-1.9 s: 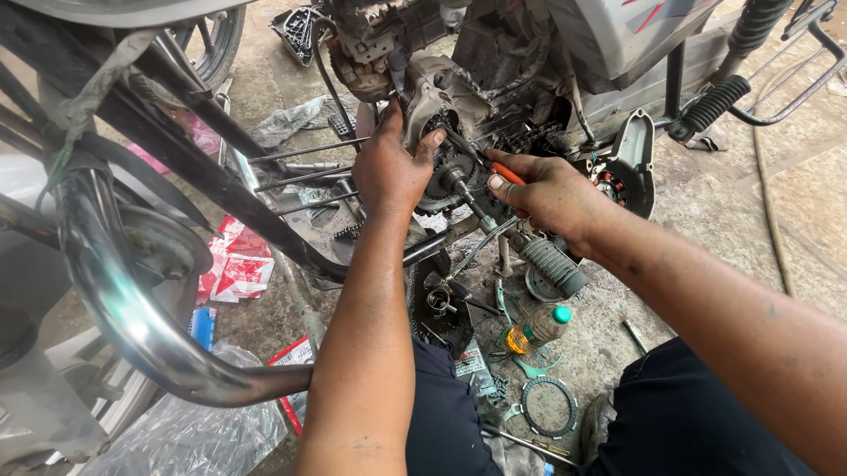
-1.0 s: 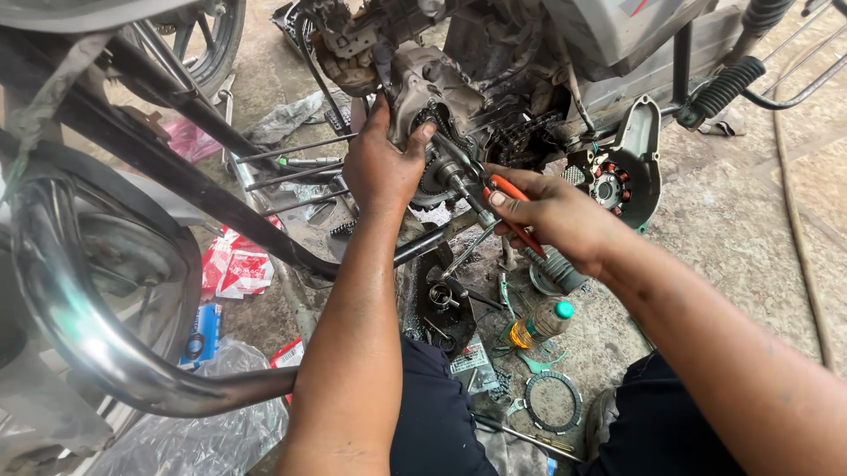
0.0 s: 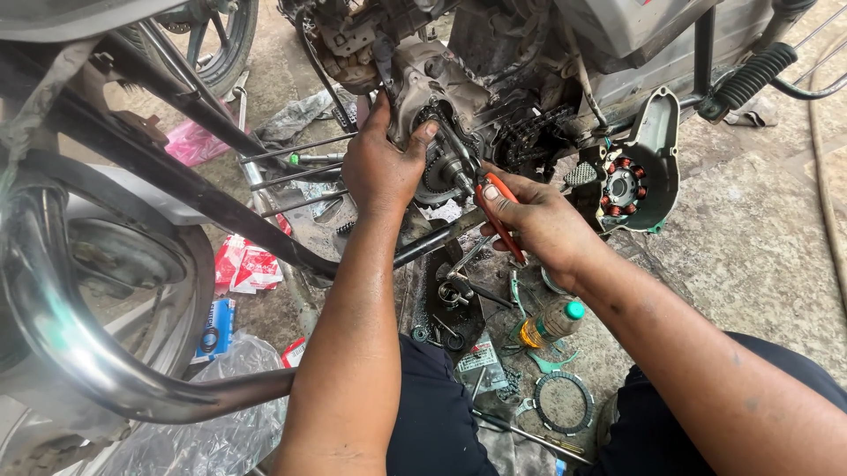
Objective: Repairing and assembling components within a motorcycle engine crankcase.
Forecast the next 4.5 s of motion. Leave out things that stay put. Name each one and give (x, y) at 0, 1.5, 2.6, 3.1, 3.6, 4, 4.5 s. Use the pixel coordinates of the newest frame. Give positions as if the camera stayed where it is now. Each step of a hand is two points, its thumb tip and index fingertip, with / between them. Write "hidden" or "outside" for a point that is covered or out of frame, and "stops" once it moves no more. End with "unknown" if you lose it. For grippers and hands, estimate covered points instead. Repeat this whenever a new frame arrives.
orange-handled circlip pliers: (482, 182) (492, 160) (520, 171) (496, 183) (490, 180) (479, 179) (480, 179)
right hand: (490, 201)/(484, 170) (487, 158)/(486, 157) (536, 203)/(510, 172) (509, 234)/(496, 191) (504, 224)/(487, 184) (487, 208)/(474, 193) (481, 203)/(482, 169)

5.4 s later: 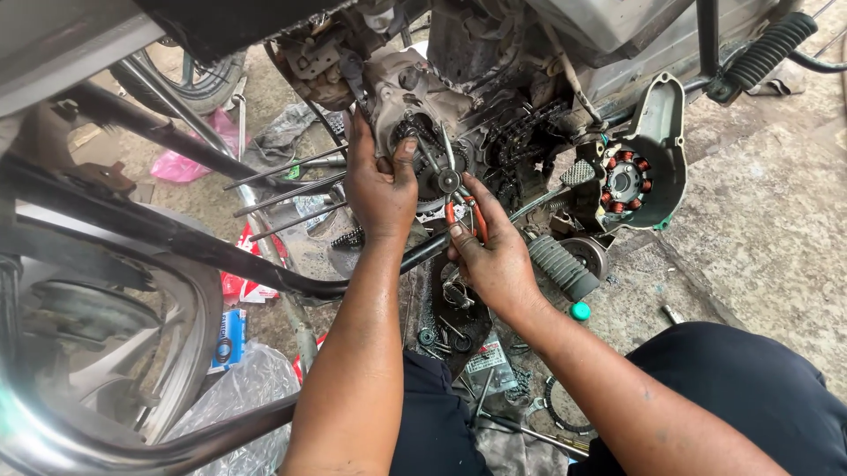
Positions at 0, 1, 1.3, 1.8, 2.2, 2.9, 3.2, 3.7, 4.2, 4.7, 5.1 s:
right hand: (450, 232)/(465, 176) (455, 226)/(468, 174) (454, 228)/(468, 175) (451, 231)/(467, 178) (450, 233)/(467, 180) (452, 226)/(463, 175) (461, 220)/(466, 170) (464, 213)/(466, 157) (467, 217)/(472, 161) (466, 206)/(464, 152) (463, 207)/(456, 166)

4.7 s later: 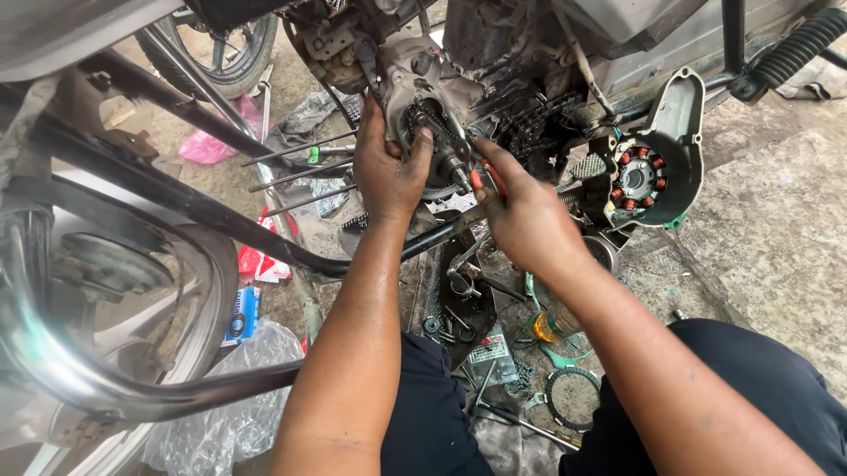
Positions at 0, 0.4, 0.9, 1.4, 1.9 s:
orange-handled circlip pliers: (475, 164) (471, 161) (521, 108) (475, 177) (476, 174)
right hand: (478, 188)/(478, 133) (475, 190)/(470, 149) (504, 152)/(524, 100) (481, 200)/(484, 154) (473, 199)/(482, 153)

